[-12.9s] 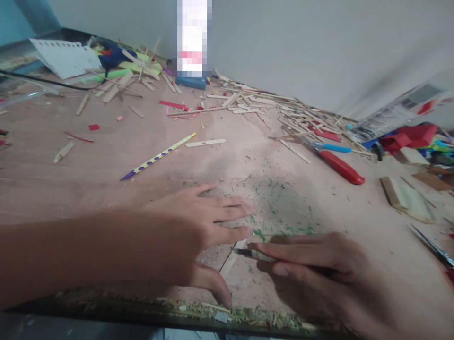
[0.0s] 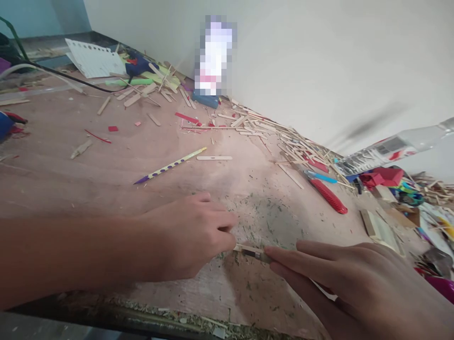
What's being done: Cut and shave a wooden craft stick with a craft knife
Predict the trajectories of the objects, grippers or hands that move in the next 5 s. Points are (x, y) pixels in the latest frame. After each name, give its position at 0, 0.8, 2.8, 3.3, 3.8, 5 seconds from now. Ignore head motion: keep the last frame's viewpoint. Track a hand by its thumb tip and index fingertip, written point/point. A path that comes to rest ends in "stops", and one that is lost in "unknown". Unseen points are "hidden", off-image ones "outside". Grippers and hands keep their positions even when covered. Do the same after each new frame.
left hand: (213, 241)/(218, 253) (210, 244)/(213, 254) (214, 237)/(216, 253) (208, 242)/(220, 255) (212, 240)/(219, 255) (204, 243)/(222, 255)
right hand: (273, 263)/(276, 274) (278, 257)/(262, 257) (289, 252)/(262, 258) unknown

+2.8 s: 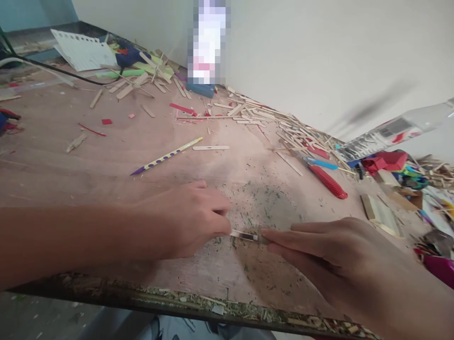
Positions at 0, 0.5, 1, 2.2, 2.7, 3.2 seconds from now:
left hand: (212, 224)/(215, 239) (207, 228)/(219, 240) (210, 226)/(218, 241) (204, 230)/(220, 240) (212, 224)/(215, 241) (213, 223)/(219, 241)

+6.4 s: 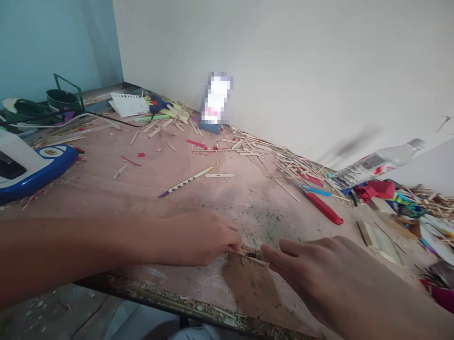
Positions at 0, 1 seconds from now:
right hand: (292, 266)/(273, 271) (284, 259)/(283, 274)

